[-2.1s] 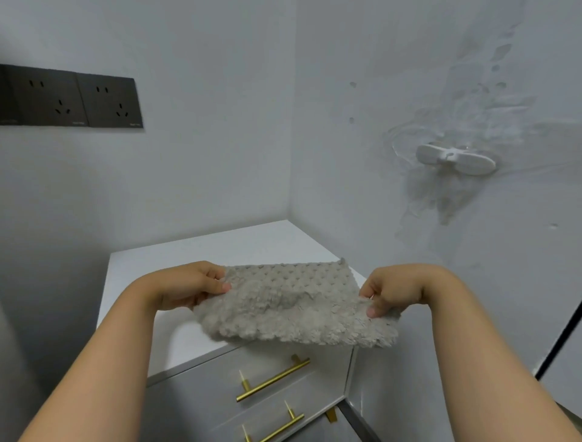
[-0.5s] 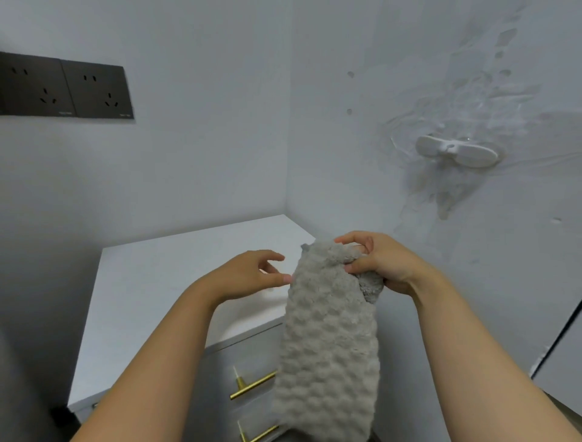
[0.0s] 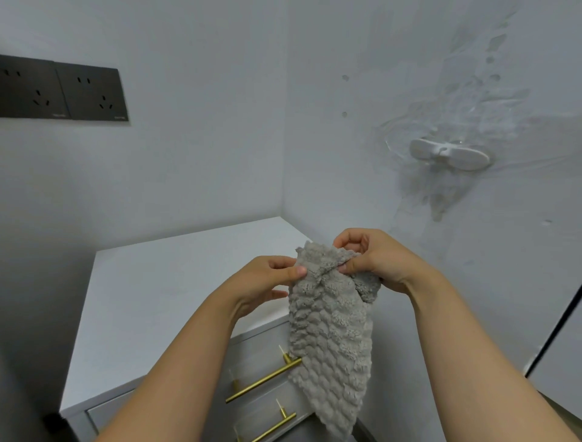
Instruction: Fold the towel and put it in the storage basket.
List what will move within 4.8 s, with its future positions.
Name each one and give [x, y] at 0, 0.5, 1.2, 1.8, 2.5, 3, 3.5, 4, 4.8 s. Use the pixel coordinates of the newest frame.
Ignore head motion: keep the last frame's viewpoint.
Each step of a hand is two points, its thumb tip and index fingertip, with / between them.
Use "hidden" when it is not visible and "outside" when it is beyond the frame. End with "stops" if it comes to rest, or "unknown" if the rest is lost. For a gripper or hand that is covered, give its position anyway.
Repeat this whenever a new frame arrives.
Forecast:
grey textured towel: [333, 330] [336, 324] [355, 297] [328, 300] [272, 319] [285, 309] stops
left hand: [310, 272]/[309, 272] [302, 266]/[299, 282] [336, 255]/[333, 237] [299, 234]/[316, 235] [248, 254]/[246, 262] [252, 264]/[241, 266] [224, 266]/[240, 270] [258, 272]/[241, 271] [256, 276]/[253, 267]
right hand: [339, 274]/[333, 256] [334, 256]/[335, 272] [348, 243]/[365, 241] [359, 262]/[373, 258] [290, 265]/[299, 266] [284, 255]/[300, 259] [314, 260]/[303, 264] [284, 251]/[290, 251] [288, 276]/[296, 248]

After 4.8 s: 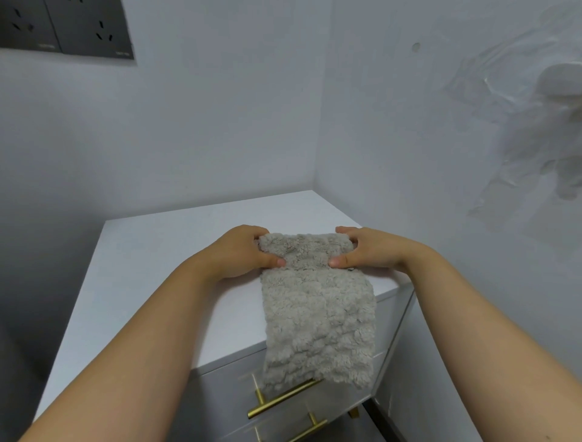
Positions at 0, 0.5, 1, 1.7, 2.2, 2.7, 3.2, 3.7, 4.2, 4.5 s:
grey textured towel: [316, 305] [313, 288] [311, 277] [311, 292] [308, 269] [306, 254] [315, 275] [361, 266] outside outside
left hand: [287, 261]/[283, 249] [278, 250]/[273, 232] [245, 243]/[267, 244] [289, 265]/[260, 263] [277, 263]/[269, 252] [252, 240]/[269, 239] [300, 281]/[297, 256] [334, 273]/[322, 258] outside outside
right hand: [326, 263]/[334, 228] [336, 253]/[329, 238] [340, 253]/[339, 243] [328, 264]/[330, 253] [334, 257]/[329, 247] [350, 232]/[341, 239] [330, 274]/[322, 247] [375, 267]/[383, 260] outside outside

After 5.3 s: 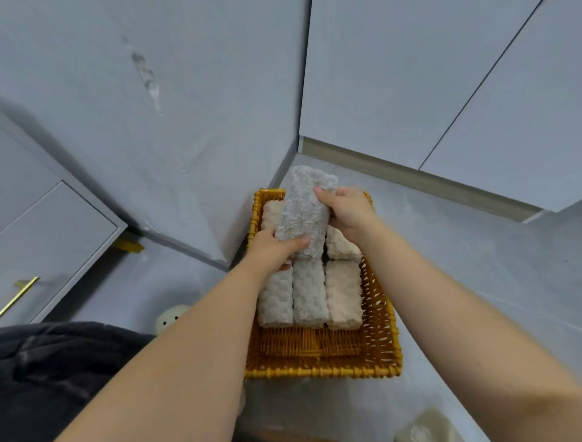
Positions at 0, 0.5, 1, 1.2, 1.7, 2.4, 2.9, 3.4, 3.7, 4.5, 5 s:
grey textured towel: [305, 211] [295, 270] [300, 342] [294, 344] [290, 340] [290, 333] stops
rolled light grey towel: [310, 293] [310, 293] [310, 293] [310, 293] [310, 293] [300, 286] stops
rolled beige towel: [344, 293] [344, 293] [344, 293] [344, 293] [344, 293] [344, 293] [344, 293] [344, 293] [338, 291] [332, 288] [338, 288]
left hand: [312, 234]/[299, 227] [283, 297]/[286, 288] [275, 344]/[272, 331] [272, 333]/[274, 327] [265, 335]/[265, 344] [278, 305]/[283, 296] [273, 315]/[285, 292] [281, 302]/[287, 290] [291, 317]/[309, 295] [291, 323]/[306, 301] [292, 322]/[305, 301]
right hand: [312, 190]/[309, 192] [315, 265]/[313, 250] [316, 328]/[324, 329] [316, 338]/[324, 337] [301, 341]/[313, 337] [310, 274]/[319, 277] [314, 277]/[318, 276] [337, 269]/[340, 267] [337, 288]/[354, 283] [333, 282]/[326, 285] [347, 276]/[349, 271]

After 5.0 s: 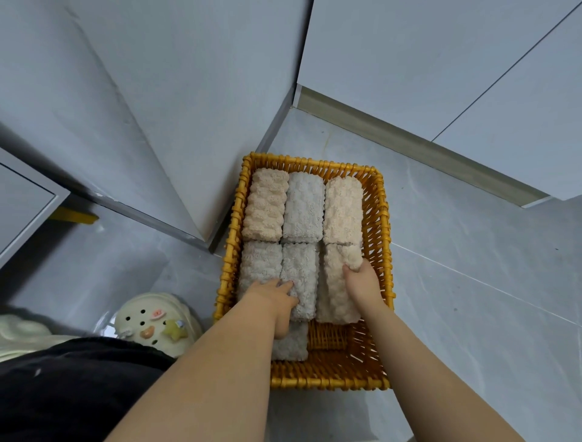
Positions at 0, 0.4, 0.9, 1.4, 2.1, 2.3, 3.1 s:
left hand: [284, 320]/[299, 293] [283, 321]/[299, 293] [283, 322]/[299, 293] [281, 301]/[291, 271] [264, 309]/[271, 271] [268, 300]/[268, 279] [262, 238]/[271, 206]
right hand: [347, 265]/[347, 258] [342, 272]/[339, 272] [336, 285]/[331, 269] [338, 273]/[339, 256] [294, 287]/[301, 268] [294, 280]/[298, 265] [302, 218]/[310, 194]

